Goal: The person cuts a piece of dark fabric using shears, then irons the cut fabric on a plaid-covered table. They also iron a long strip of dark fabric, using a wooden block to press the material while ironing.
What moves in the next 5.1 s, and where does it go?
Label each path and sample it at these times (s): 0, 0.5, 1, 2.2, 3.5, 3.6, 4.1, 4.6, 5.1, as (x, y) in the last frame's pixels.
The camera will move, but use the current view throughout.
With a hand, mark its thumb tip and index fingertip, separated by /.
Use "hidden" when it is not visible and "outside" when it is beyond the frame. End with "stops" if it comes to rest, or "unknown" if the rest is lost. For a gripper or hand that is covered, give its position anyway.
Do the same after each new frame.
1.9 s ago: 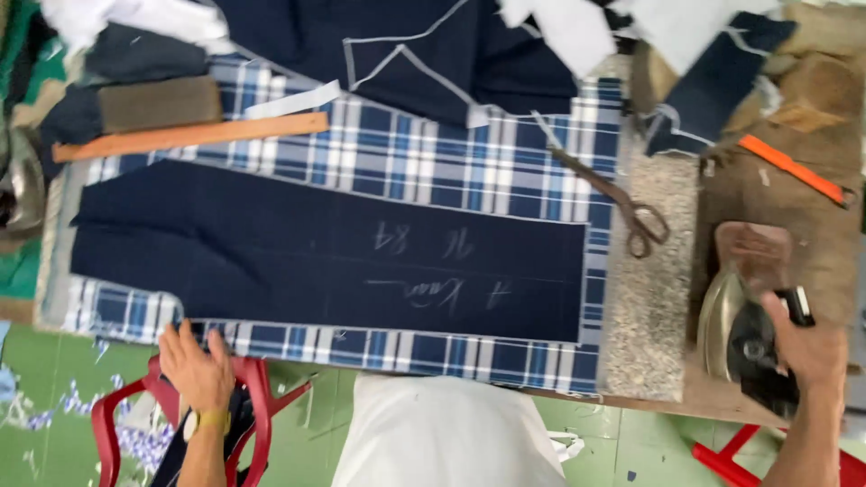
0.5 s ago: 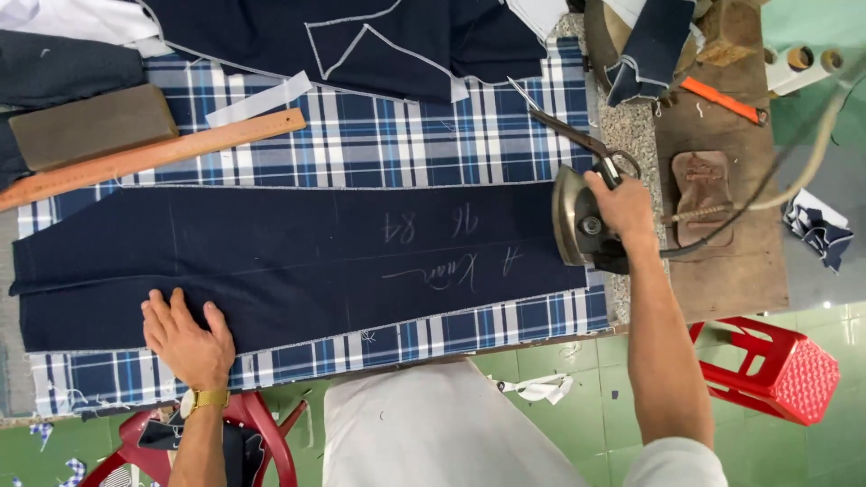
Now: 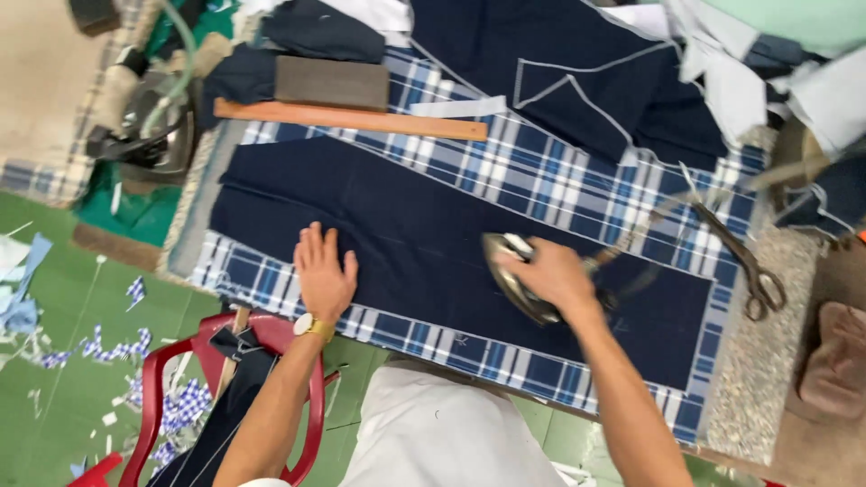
metal steam iron with black handle: (525, 277) (383, 168) (431, 276) (498, 318) (689, 370) (699, 376) (860, 411) (859, 369) (859, 369)
navy trouser panel with chalk marks: (447, 257) (429, 258) (426, 240) (459, 260) (501, 269) (511, 271) (507, 270) (507, 270) (441, 265)
left hand: (350, 253)/(332, 230) (323, 259)/(296, 231) (325, 264)/(302, 235) (286, 255)/(284, 234) (447, 276)/(446, 267) (450, 278)/(448, 267) (406, 329)/(404, 322) (393, 383)/(390, 375) (502, 256)/(468, 257)
right hand: (501, 257)/(525, 256) (325, 142)/(361, 153) (383, 260)/(404, 255) (455, 309)/(479, 314) (707, 344)/(715, 363) (728, 347)/(734, 371) outside (841, 298)/(843, 307) (573, 295)/(569, 281)

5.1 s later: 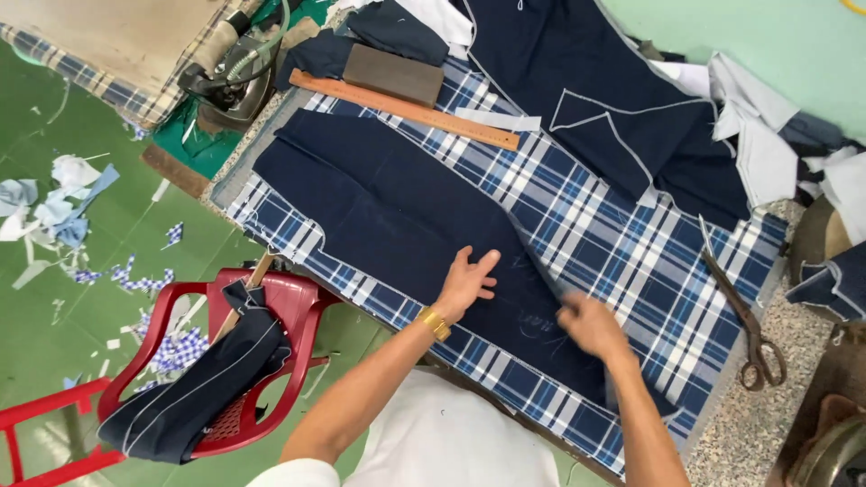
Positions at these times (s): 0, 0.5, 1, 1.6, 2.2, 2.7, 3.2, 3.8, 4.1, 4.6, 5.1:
metal steam iron with black handle: (836, 457) (836, 457) (836, 457) (836, 457) (836, 457) (836, 457) (836, 457) outside outside outside (688, 438)
navy trouser panel with chalk marks: (440, 243) (489, 293) (498, 268) (533, 232) (504, 256) (493, 264) (503, 268) (504, 274) (497, 275) (510, 272) (490, 268)
left hand: (498, 249)/(470, 251) (504, 399)/(478, 387) (432, 201)/(418, 199) (391, 193)/(413, 187) (480, 281)/(482, 248) (484, 321)/(473, 275) (534, 338)/(540, 282) (571, 363)/(577, 322) (570, 363)/(575, 321) (590, 366)/(605, 327) (592, 376)/(618, 333)
right hand: (561, 313)/(562, 301) (546, 325)/(512, 267) (599, 300)/(599, 287) (615, 341)/(613, 316) (577, 359)/(583, 341) (544, 400)/(568, 370) (581, 384)/(619, 341) outside outside outside (672, 433)/(684, 414)

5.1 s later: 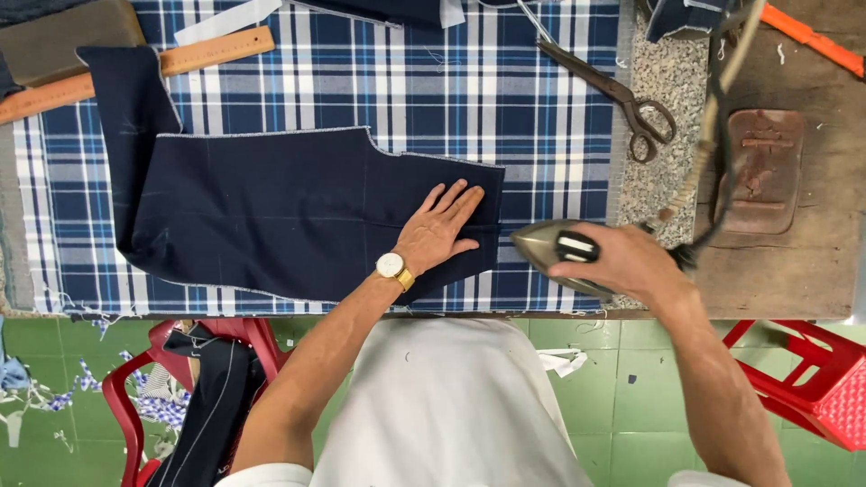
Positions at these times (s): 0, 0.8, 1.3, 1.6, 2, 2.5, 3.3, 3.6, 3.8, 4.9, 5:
metal steam iron with black handle: (582, 257) (463, 217) (533, 230) (532, 224) (457, 214) (471, 221) (429, 218) (384, 220) (383, 220) (450, 223) (427, 223)
navy trouser panel with chalk marks: (298, 214) (288, 212) (291, 214) (287, 214) (279, 212) (289, 213) (278, 205) (292, 206) (292, 206) (282, 206) (279, 202)
left hand: (481, 247)/(482, 192) (382, 258)/(362, 186) (400, 246)/(387, 189) (400, 250)/(388, 186) (369, 246)/(350, 187) (370, 241)/(345, 187) (366, 255)/(346, 187) (302, 228)/(252, 167) (305, 227)/(257, 171) (372, 252)/(358, 186) (370, 250)/(358, 186)
right hand: (544, 275)/(561, 241) (407, 244)/(428, 232) (488, 248)/(511, 245) (489, 242)/(509, 235) (409, 241)/(420, 222) (421, 245)/(441, 235) (378, 245)/(406, 229) (320, 241)/(347, 229) (324, 243)/(349, 231) (405, 248)/(428, 236) (382, 247)/(405, 233)

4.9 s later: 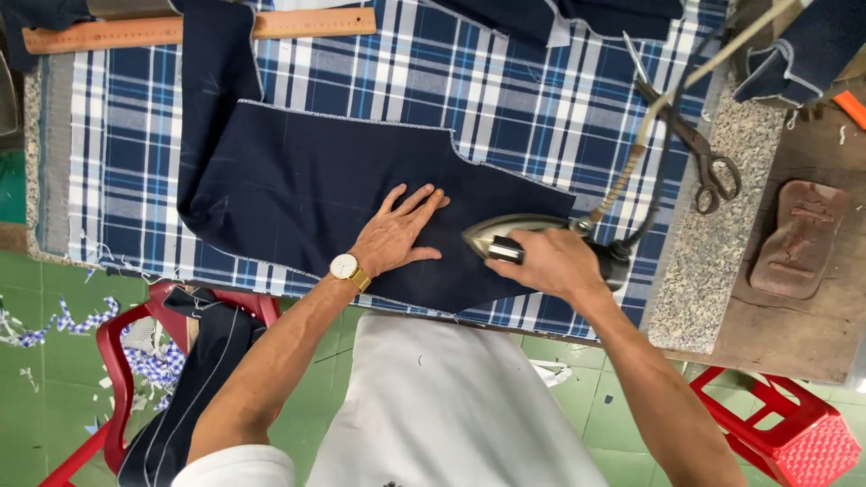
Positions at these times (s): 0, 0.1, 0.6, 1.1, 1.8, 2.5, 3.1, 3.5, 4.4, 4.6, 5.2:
metal steam iron with black handle: (539, 248) (516, 244) (467, 233) (506, 245) (568, 259) (461, 218) (466, 218) (466, 217) (626, 272) (654, 286) (666, 257)
navy trouser panel with chalk marks: (359, 196) (357, 191) (339, 194) (346, 193) (357, 191) (354, 199) stops
dark wooden pressing block: (135, 7) (135, 7) (135, 7) (135, 7) (135, 7) (135, 7) outside outside (486, 237) (485, 235) (543, 236)
left hand: (442, 258)/(442, 191) (441, 256)/(443, 191) (378, 216)/(382, 183) (407, 231)/(407, 188) (444, 253)/(443, 189) (240, 115)/(204, 81) (182, 25)/outside (61, 38)/(29, 49) (451, 263)/(474, 206) (456, 256)/(480, 206) (516, 260)/(542, 209)
right hand: (493, 266)/(511, 256) (471, 261)/(489, 249) (412, 248)/(440, 229) (455, 254)/(483, 241) (527, 268)/(555, 267) (407, 240)/(430, 223) (411, 240)/(441, 227) (408, 236)/(439, 220) (580, 268)/(602, 282) (611, 273)/(627, 292) (663, 210)/(674, 228)

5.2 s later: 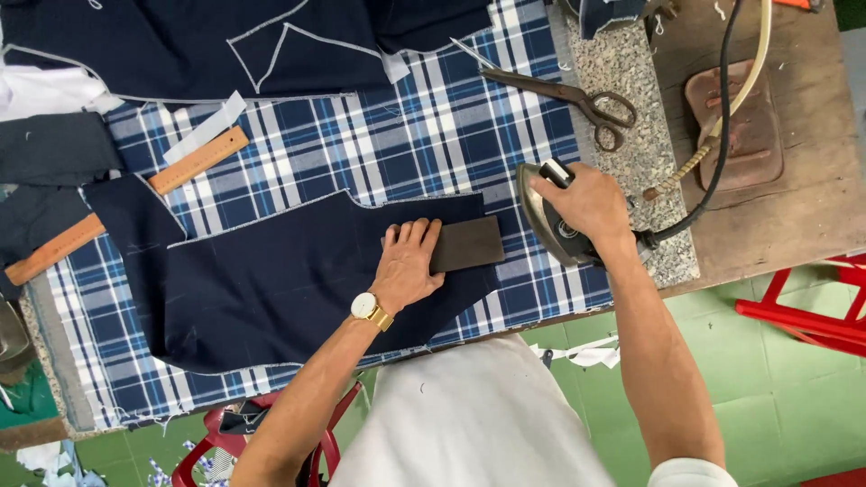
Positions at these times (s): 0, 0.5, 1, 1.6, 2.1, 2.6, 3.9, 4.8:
metal steam iron with black handle: (566, 216) (558, 208) (471, 212) (314, 219) (514, 205) (551, 201) (551, 201) (490, 231)
navy trouser panel with chalk marks: (298, 277) (298, 277) (313, 284) (316, 287) (307, 284) stops
dark wooden pressing block: (457, 245) (441, 184) (392, 126) stops
left hand: (440, 277)/(439, 224) (425, 215)/(424, 159) (265, 242)/(246, 223) (265, 256)/(239, 234) (269, 256)/(243, 233) (364, 326)/(347, 301) (250, 240)/(226, 242) (319, 321)/(286, 307)
right hand: (532, 179)/(563, 187) (517, 175)/(552, 171) (414, 234)/(435, 210) (264, 259)/(291, 235) (473, 203)/(505, 201) (483, 270)/(480, 259) (440, 233)/(443, 218) (452, 240)/(472, 211)

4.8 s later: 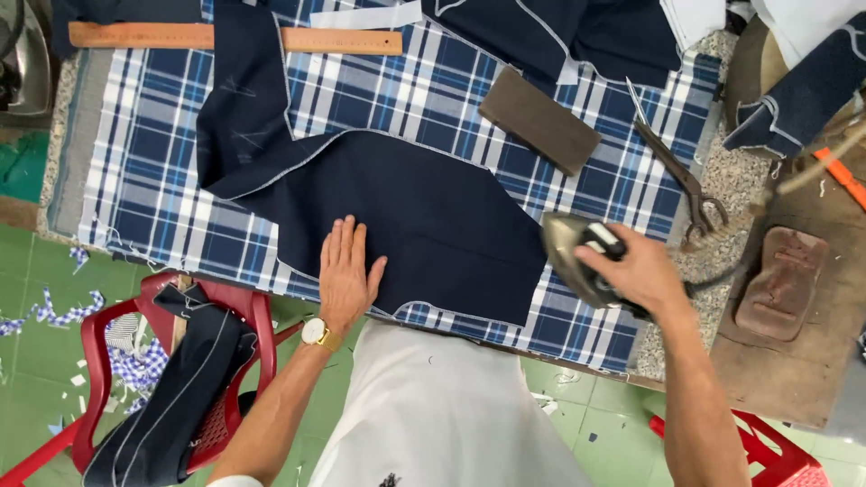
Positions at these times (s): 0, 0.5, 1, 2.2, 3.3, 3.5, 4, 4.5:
metal steam iron with black handle: (598, 264) (428, 170) (471, 245) (433, 194) (518, 297) (545, 278) (481, 176) (498, 232)
dark wooden pressing block: (539, 119) (539, 119) (539, 119) (539, 119) (548, 129) (543, 128) (331, 90) (323, 175)
left hand: (385, 256)/(364, 226) (376, 262)/(351, 233) (371, 263)/(353, 235) (362, 278)/(345, 246) (512, 144)/(541, 81) (512, 148)/(520, 97) (332, 119)/(335, 91) (314, 222)/(297, 156)
right hand: (570, 255)/(592, 238) (376, 185)/(397, 166) (421, 281)/(449, 268) (370, 219)/(396, 204) (479, 317)/(497, 301) (511, 278)/(532, 259) (416, 184)/(447, 177) (444, 245)/(469, 241)

